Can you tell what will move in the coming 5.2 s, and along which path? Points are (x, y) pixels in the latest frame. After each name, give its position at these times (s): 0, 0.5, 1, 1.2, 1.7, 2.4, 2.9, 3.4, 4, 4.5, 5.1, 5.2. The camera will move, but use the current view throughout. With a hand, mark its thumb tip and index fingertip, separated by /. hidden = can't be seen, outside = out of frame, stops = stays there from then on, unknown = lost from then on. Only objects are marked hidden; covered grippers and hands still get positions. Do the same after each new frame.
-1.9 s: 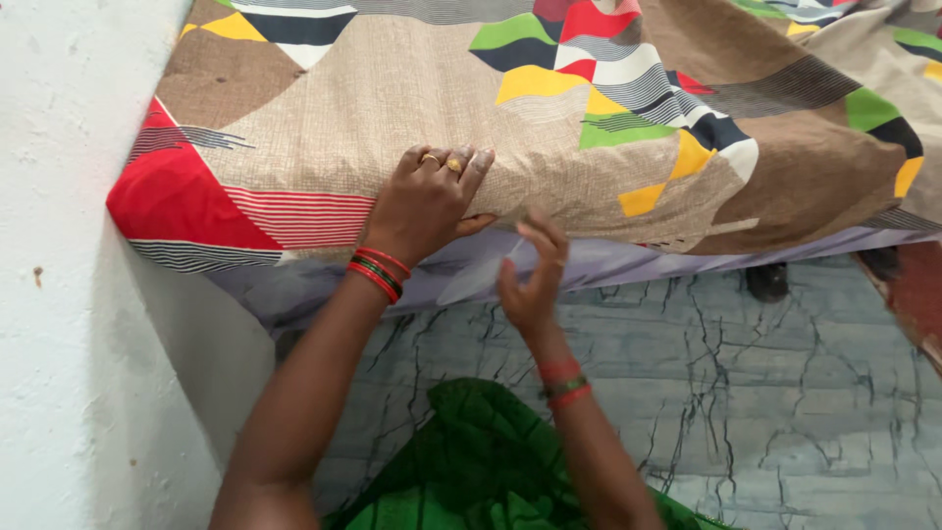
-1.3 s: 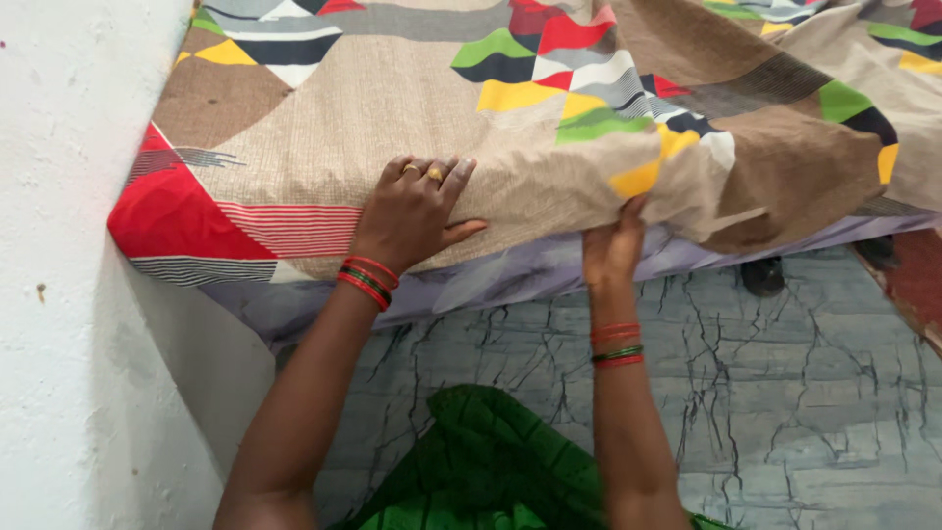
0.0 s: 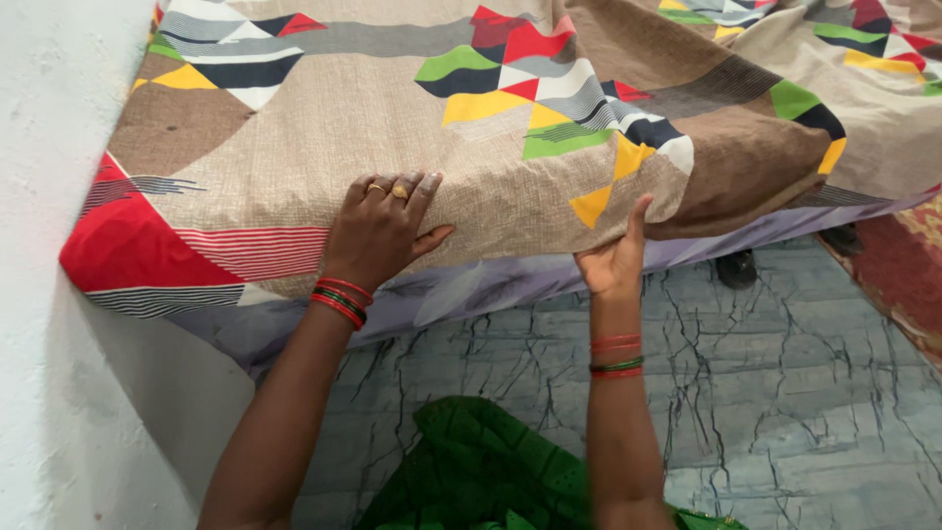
beige bedsheet with colorful geometric pattern: (524, 91) (526, 80) (544, 99) (549, 99) (540, 92) (519, 85) (516, 98) (523, 95) (542, 84) (548, 91) (567, 91) (565, 97)
left hand: (451, 228)/(431, 174) (451, 240)/(434, 168) (451, 251)/(464, 194) (497, 293)/(481, 197) (422, 166)/(426, 140) (417, 191)/(429, 174) (423, 247)/(433, 230) (419, 312)/(441, 238) (424, 270)/(409, 206) (302, 177)/(303, 155) (303, 200)/(302, 193) (297, 216)/(308, 196)
right hand: (649, 201)/(613, 183) (634, 167)/(650, 142) (653, 206)/(654, 185) (678, 176)/(681, 153) (741, 116)/(687, 98) (643, 156)/(690, 133) (649, 282)/(641, 290) (459, 240)/(451, 181) (488, 128)/(482, 93) (475, 156)/(487, 103) (497, 165)/(479, 118) (507, 169)/(475, 123)

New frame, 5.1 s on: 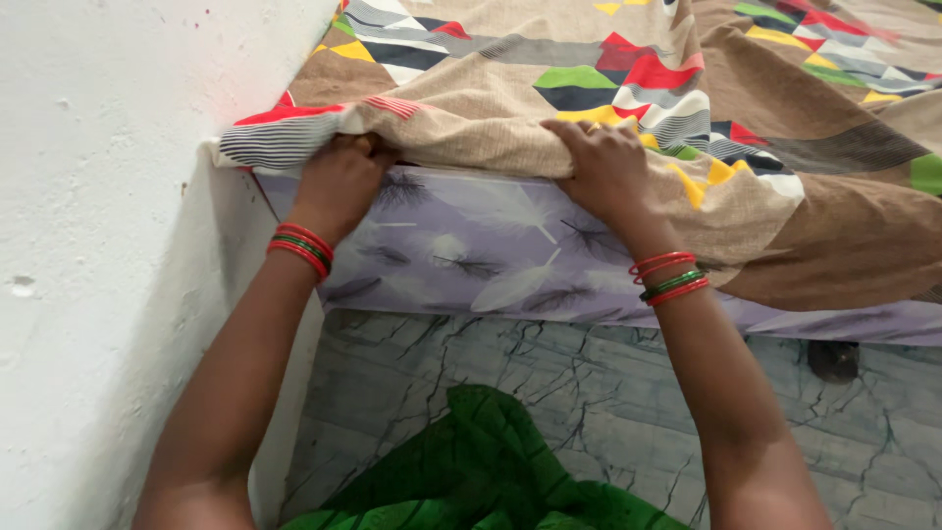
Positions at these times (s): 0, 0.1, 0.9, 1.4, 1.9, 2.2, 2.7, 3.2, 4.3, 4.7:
beige bedsheet with colorful geometric pattern: (633, 112) (630, 117) (614, 122) (608, 127) (594, 120) (592, 120) (594, 120) (594, 124) (598, 126) (597, 115)
left hand: (387, 164)/(387, 159) (378, 176)/(392, 162) (370, 217)/(380, 192) (381, 241)/(372, 208) (300, 165)/(260, 127) (298, 169)/(266, 132) (422, 201)/(411, 148) (413, 204)/(403, 158) (493, 229)/(509, 172) (483, 228)/(498, 174)
right hand: (557, 168)/(549, 123) (565, 174)/(545, 128) (529, 258)/(526, 209) (456, 237)/(441, 173) (474, 208)/(421, 194) (469, 210)/(416, 201) (459, 225)/(433, 189) (503, 240)/(504, 171) (619, 200)/(618, 188) (699, 194)/(711, 196)

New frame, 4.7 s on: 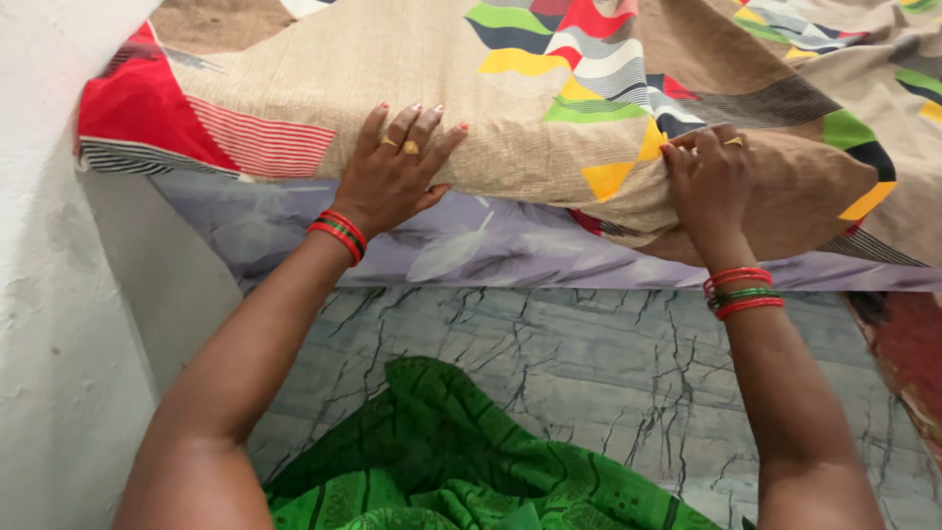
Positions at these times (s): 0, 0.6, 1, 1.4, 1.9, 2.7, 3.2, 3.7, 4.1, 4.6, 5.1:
beige bedsheet with colorful geometric pattern: (567, 59) (574, 66) (580, 60) (584, 63) (583, 53) (583, 61) (590, 71) (592, 63) (594, 62) (582, 56) (568, 58)
left hand: (447, 186)/(461, 125) (474, 206)/(471, 134) (511, 184)/(537, 155) (518, 168)/(549, 126) (495, 197)/(536, 181) (488, 206)/(527, 191) (507, 205)/(522, 175) (477, 185)/(471, 175) (444, 152)/(425, 140) (421, 145)/(405, 138) (403, 130)/(390, 114)
right hand: (668, 148)/(680, 150) (628, 215)/(617, 235) (697, 185)/(621, 198) (708, 125)/(678, 113) (685, 196)/(664, 182) (614, 184)/(586, 152) (615, 191)/(581, 169) (618, 196)/(585, 181) (621, 191)/(584, 178) (597, 222)/(598, 183) (474, 173)/(473, 120)

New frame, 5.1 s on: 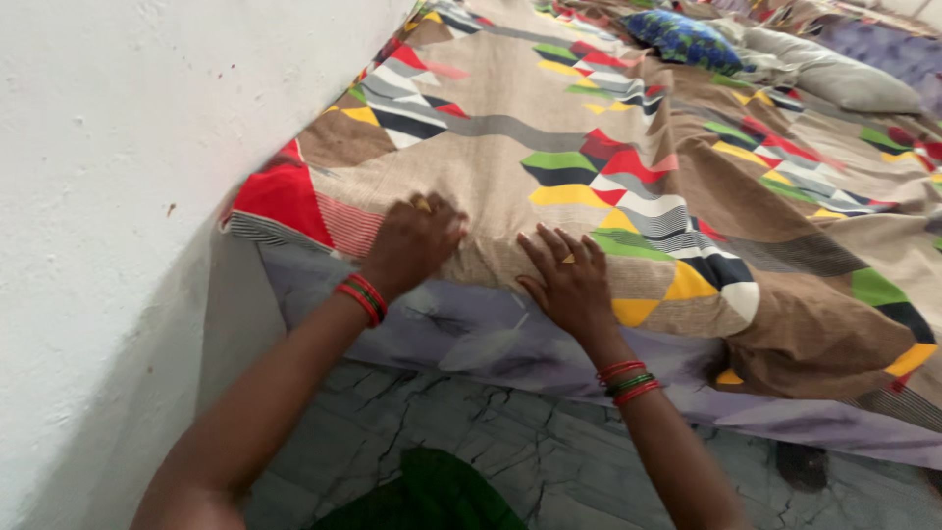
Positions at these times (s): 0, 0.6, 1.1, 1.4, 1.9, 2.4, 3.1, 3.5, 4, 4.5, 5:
beige bedsheet with colorful geometric pattern: (608, 196) (599, 194) (592, 195) (590, 194) (579, 194) (578, 194) (581, 186) (584, 184) (570, 185) (574, 187) (581, 188)
left hand: (461, 236)/(452, 222) (408, 218)/(396, 207) (358, 209)/(341, 208) (313, 198)/(297, 197) (298, 197)/(290, 182) (282, 228)/(258, 186) (234, 205)/(229, 203) (256, 223)/(244, 171) (237, 187)/(246, 178) (235, 217)/(236, 206) (253, 239)/(242, 229)
right hand: (517, 278)/(522, 234) (515, 295)/(516, 251) (516, 294)/(515, 254) (517, 293)/(515, 254) (518, 293)/(516, 253) (515, 293)/(515, 250) (439, 306)/(424, 251) (438, 295)/(425, 254) (456, 256)/(429, 222) (468, 279)/(423, 259) (455, 284)/(422, 265)

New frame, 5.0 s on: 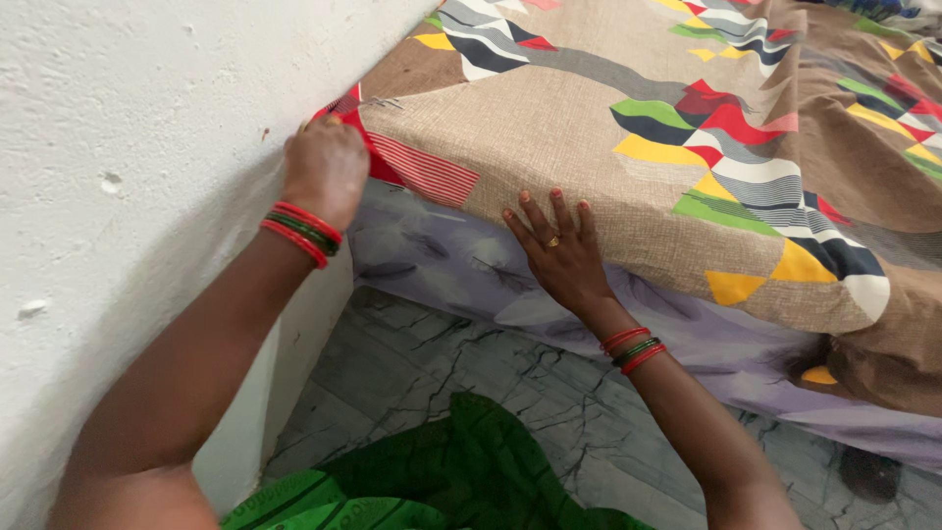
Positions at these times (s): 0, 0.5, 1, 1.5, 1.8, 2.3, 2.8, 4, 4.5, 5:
beige bedsheet with colorful geometric pattern: (705, 156) (714, 159) (718, 165) (712, 169) (718, 167) (751, 157) (728, 167) (680, 173) (684, 170) (674, 174)
left hand: (347, 158)/(338, 146) (489, 209)/(496, 147) (484, 207)/(491, 151) (575, 260)/(596, 194) (581, 261)/(604, 202) (617, 258)/(639, 196) (701, 296)/(751, 231) (644, 277)/(698, 236) (640, 275)/(691, 235) (632, 274)/(684, 239)
right hand: (535, 238)/(507, 212) (531, 253)/(516, 218) (581, 245)/(602, 195) (575, 251)/(598, 210) (600, 328)/(599, 313) (787, 287)/(780, 261) (726, 297)/(719, 276) (750, 408)/(743, 396) (848, 361)/(784, 337) (834, 303)/(819, 308)

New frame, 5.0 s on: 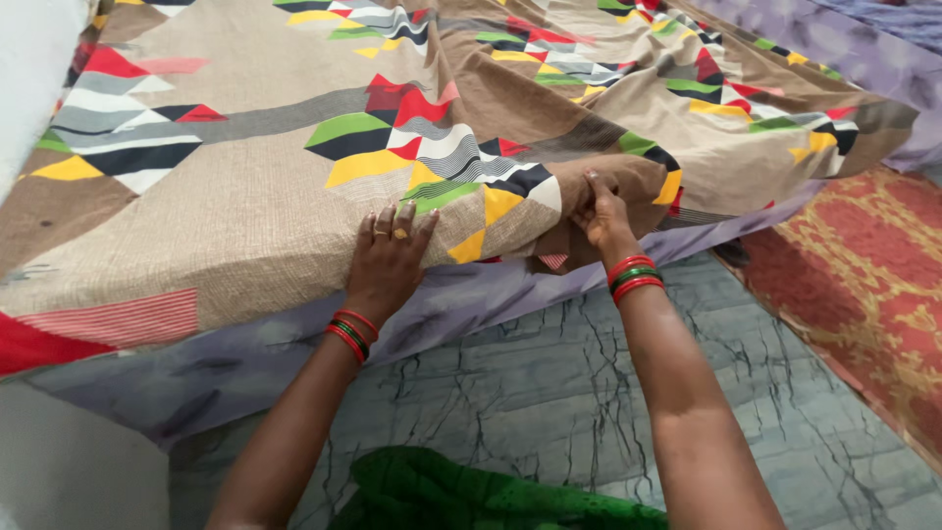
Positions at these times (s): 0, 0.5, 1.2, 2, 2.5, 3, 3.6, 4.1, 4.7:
beige bedsheet with colorful geometric pattern: (408, 149) (411, 166) (435, 151) (427, 146) (426, 155) (435, 147) (428, 154) stops
left hand: (421, 260)/(434, 208) (552, 297)/(555, 254) (534, 321)/(532, 276) (600, 251)/(583, 214) (457, 273)/(469, 248) (449, 278)/(450, 271) (460, 281)/(446, 237) (432, 272)/(448, 230) (422, 266)/(449, 232)
right hand: (590, 173)/(588, 181) (596, 148)/(592, 149) (628, 180)/(626, 169) (642, 165)/(643, 148) (623, 221)/(619, 209) (537, 274)/(522, 219) (530, 273)/(518, 254) (551, 229)/(552, 210) (595, 214)/(609, 208)

